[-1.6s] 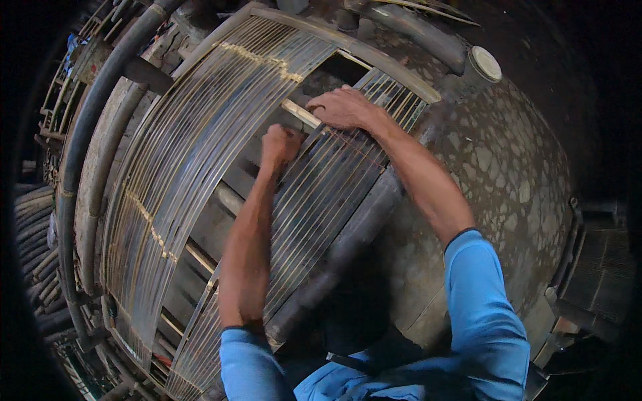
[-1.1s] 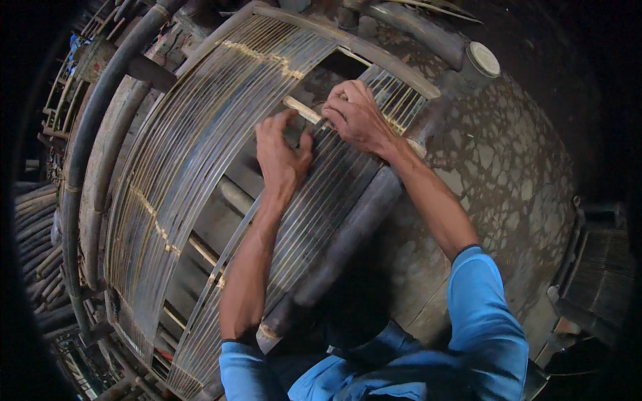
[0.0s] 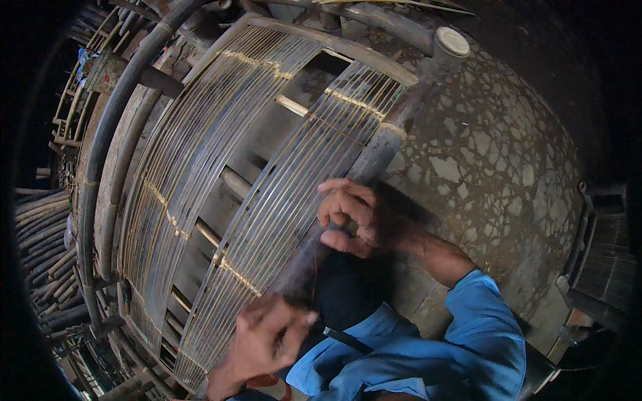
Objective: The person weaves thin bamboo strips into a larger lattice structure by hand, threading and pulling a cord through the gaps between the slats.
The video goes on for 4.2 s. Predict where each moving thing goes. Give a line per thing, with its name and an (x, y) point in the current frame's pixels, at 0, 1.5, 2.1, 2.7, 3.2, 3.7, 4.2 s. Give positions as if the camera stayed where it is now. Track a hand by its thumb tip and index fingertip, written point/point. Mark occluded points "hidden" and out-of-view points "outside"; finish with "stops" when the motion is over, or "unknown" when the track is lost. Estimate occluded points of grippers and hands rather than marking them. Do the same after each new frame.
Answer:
thin reddish cord: hidden (258, 312) (238, 241) (219, 260) (242, 352) (257, 352) (260, 342)
left hand: (305, 325)/(297, 324) (264, 322)/(270, 324) (221, 241)/(218, 243) (224, 273)/(220, 272) outside outside (268, 380)/(266, 381)
right hand: (325, 239)/(327, 225) (255, 292)/(235, 288) (223, 224)/(230, 219) (213, 242)/(218, 237) (232, 235)/(243, 221) (251, 312)/(236, 297) (248, 290)/(248, 281)

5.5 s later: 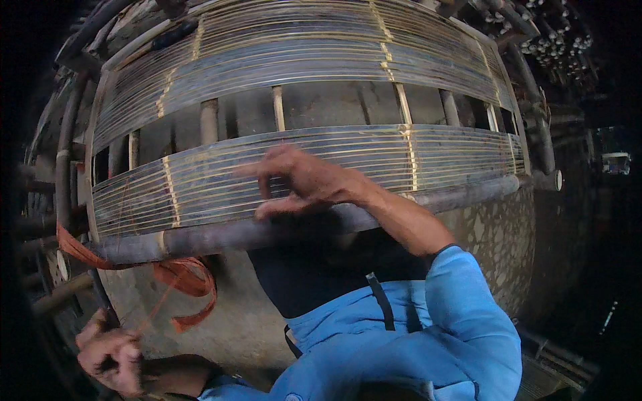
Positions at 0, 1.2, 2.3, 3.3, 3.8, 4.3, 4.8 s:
thin reddish cord: (171, 289) (290, 171) (220, 286) hidden hidden hidden hidden
thin reddish cord: (123, 211) (123, 211) (123, 211) (123, 211) (132, 204) (114, 212) (136, 225)
left hand: (115, 333)/(119, 326) (193, 229)/(199, 247) (190, 351)/(205, 370) (67, 200)/(67, 187) (120, 162)/(119, 154) (98, 221)/(92, 208) (124, 326)/(120, 326)
right hand: (269, 201)/(251, 178) (301, 114)/(302, 115) (268, 214)/(289, 206) (152, 151)/(156, 139) (142, 149)/(149, 147) (128, 171)/(134, 163) (161, 161)/(179, 161)

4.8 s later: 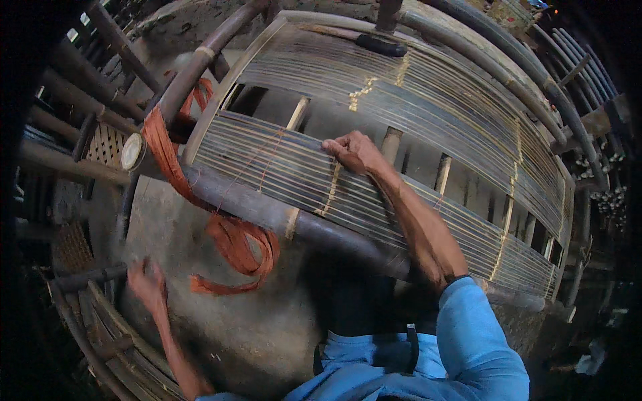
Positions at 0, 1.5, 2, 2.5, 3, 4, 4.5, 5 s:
long thin bamboo strip: hidden (441, 153) (471, 172) (480, 199) (430, 181) (379, 161) (383, 172) (433, 192)
thin reddish cord: (241, 174) (254, 147) hidden hidden hidden (264, 165) (268, 145) hidden
left hand: (156, 253)/(149, 249) (176, 144)/(182, 148) (174, 152)/(181, 160) (198, 139)/(202, 139) (171, 125)/(175, 114) (277, 119)/(278, 110) (277, 113)/(273, 104) (278, 121)/(270, 94)
right hand: (326, 145)/(335, 155) (330, 144)/(339, 146) (409, 143)/(411, 135) (407, 169)/(411, 168) (405, 182)/(401, 170) (323, 140)/(324, 138) (290, 122)/(293, 124) (286, 122)/(282, 125)

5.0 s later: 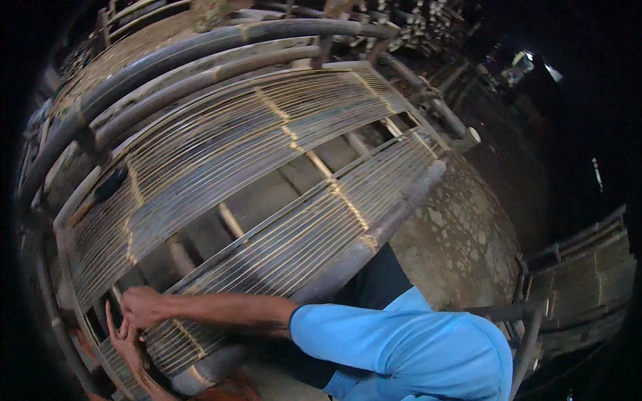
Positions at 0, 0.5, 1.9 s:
long thin bamboo strip: (246, 238) (245, 236) (210, 259)
left hand: (123, 322)/(102, 306) (137, 385)/(138, 385) (107, 391)/outside
right hand: (126, 317)/(127, 319) (148, 303)/(157, 294) (159, 298)/(170, 291)

